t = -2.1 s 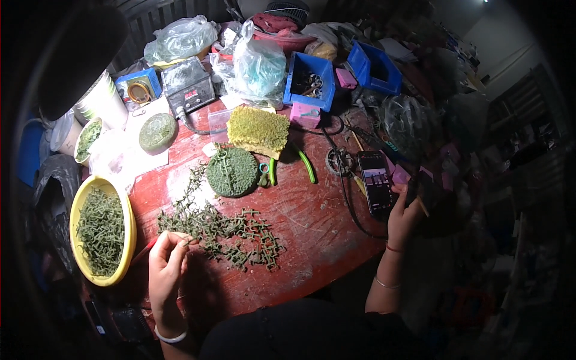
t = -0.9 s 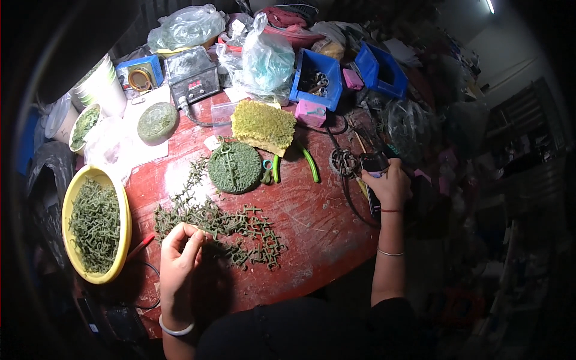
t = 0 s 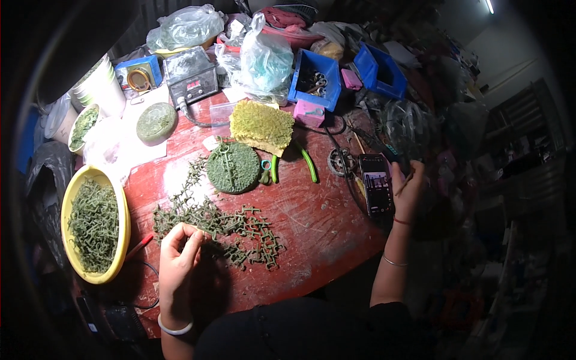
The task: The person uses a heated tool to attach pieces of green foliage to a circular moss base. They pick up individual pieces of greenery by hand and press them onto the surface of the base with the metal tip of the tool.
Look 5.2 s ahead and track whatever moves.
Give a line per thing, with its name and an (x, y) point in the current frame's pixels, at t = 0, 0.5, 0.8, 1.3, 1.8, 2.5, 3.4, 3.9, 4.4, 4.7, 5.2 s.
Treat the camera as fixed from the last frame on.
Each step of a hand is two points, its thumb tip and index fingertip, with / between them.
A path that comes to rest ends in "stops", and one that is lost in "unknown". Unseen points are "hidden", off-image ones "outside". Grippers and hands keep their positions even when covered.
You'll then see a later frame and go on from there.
black soldering iron: (404, 169) (228, 211) (224, 229) (222, 233) (227, 221) (224, 233) (234, 230) (284, 232) (275, 238) (285, 230) (289, 223)
thin wooden-handled brush: (403, 186) (272, 230) (268, 237) (267, 240) (272, 233) (268, 241) (266, 236) (298, 221) (286, 226) (292, 221) (298, 216)
small bunch of green sprigs: (203, 237) (216, 242) hidden hidden hidden (222, 249) (218, 244) (221, 240) (220, 243) stops
left hand: (199, 232)/(200, 241) (212, 241)/(214, 246) (216, 249)/(215, 250) (208, 244)/(206, 248) (211, 245)/(213, 234) (222, 250)/(217, 245) (221, 247)/(216, 240) (229, 241)/(228, 233) stops
right hand: (392, 163)/(405, 161) (273, 218)/(259, 200) (256, 238)/(245, 219) (243, 246)/(242, 224) (246, 240)/(245, 219) (248, 245)/(243, 226) (253, 237)/(242, 207) (263, 235)/(260, 227) (259, 234)/(254, 230) (263, 231)/(259, 227) (267, 228)/(262, 221)

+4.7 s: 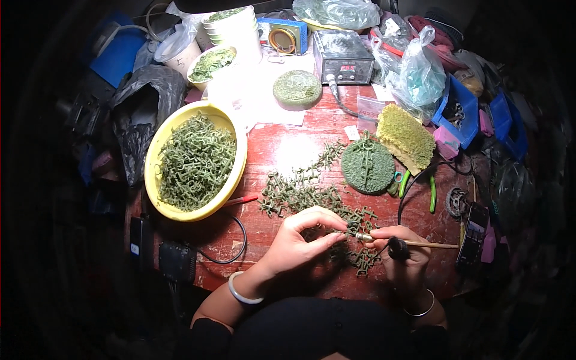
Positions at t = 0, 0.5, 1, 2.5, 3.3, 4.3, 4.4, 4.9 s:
black soldering iron: (398, 248) (403, 243) (396, 244) (402, 258) (395, 263) (355, 220) (362, 221) (371, 234)
thin wooden-handled brush: (408, 243) (414, 240) (409, 243) (405, 247) (403, 252) (381, 233) (388, 236) (392, 241)
small bunch of green sprigs: (328, 232) (325, 230) (325, 228) (325, 226) (324, 229) (324, 247) (321, 241) (327, 235)
left hand: (339, 239)/(343, 229) (337, 236)/(341, 227) (335, 232)/(337, 228) (331, 237)/(331, 223) (333, 239)/(333, 228) (346, 261)/(342, 255) (344, 252)/(340, 246) (342, 242)/(341, 229)
right hand: (378, 241)/(375, 235) (381, 239)/(380, 231) (380, 234)/(377, 224) (375, 245)/(376, 237) (373, 246)/(373, 239) (369, 230)/(369, 215) (369, 229)/(374, 216) (361, 242)/(374, 227)

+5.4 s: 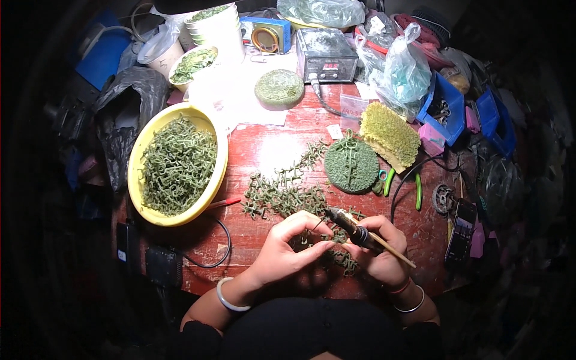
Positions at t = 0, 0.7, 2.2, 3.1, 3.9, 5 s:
black soldering iron: (358, 235) (362, 232) (389, 253) (387, 258) (362, 256) (392, 259)
thin wooden-handled brush: (382, 242) (385, 241) (391, 244) (395, 249) (381, 251) (394, 248)
small bunch of green sprigs: (315, 238) (316, 240) (307, 230) (305, 229) (310, 243) (308, 241)
left hand: (328, 247)/(329, 234) (328, 246)/(330, 235) (321, 234)/(326, 222) (320, 236)/(326, 225) (330, 249)/(337, 238) (329, 248)/(333, 235)
right hand: (344, 245)/(358, 229) (346, 242)/(360, 225) (364, 242)/(360, 235) (364, 241)/(362, 234) (347, 250)/(351, 234) (362, 246)/(359, 240)

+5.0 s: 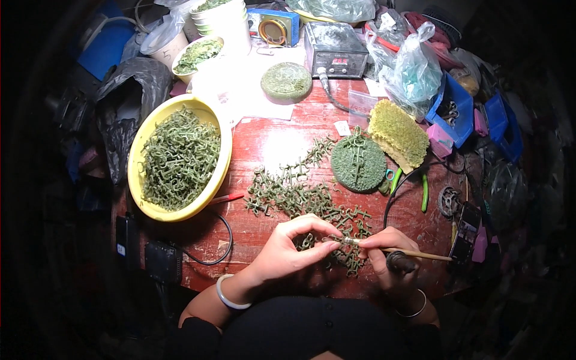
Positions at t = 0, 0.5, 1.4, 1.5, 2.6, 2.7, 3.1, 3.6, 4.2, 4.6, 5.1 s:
black soldering iron: (397, 262) (392, 266) (396, 266) (395, 266) (365, 257) (365, 257) (371, 252) (368, 259) (380, 256) (407, 264) (409, 265)
thin wooden-handled brush: (400, 250) (399, 254) (399, 253) (399, 252) (386, 254) (387, 255) (392, 254) (388, 255) (396, 255) (408, 252) (409, 252)
right hand: (367, 247)/(364, 242) (367, 248)/(365, 243) (368, 250)/(365, 247) (368, 250)/(365, 246) (355, 256)/(360, 236) (355, 257)/(360, 237) (358, 255)/(365, 233) (358, 252)/(365, 236) (362, 248)/(370, 230) (374, 246)/(370, 241) (373, 246)/(370, 242)

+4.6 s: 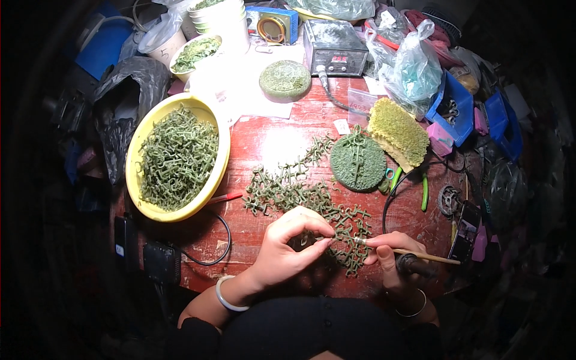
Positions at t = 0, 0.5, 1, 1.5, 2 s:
black soldering iron: (408, 264) (409, 265) (376, 209) (349, 199) (344, 202)
thin wooden-handled brush: (409, 252) (409, 252) (398, 231) (373, 224) (370, 225)
small bunch of green sprigs: (309, 238) (310, 237) (314, 244) (308, 260) (304, 242)
left hand: (328, 242)/(330, 234) (327, 242)/(328, 234) (329, 253)/(333, 245) (325, 280)/(327, 267) (330, 254)/(326, 249)
right hand: (374, 246)/(370, 241) (373, 246)/(370, 241) (385, 221)/(386, 208) (362, 219)/(362, 204) (350, 221)/(358, 210)

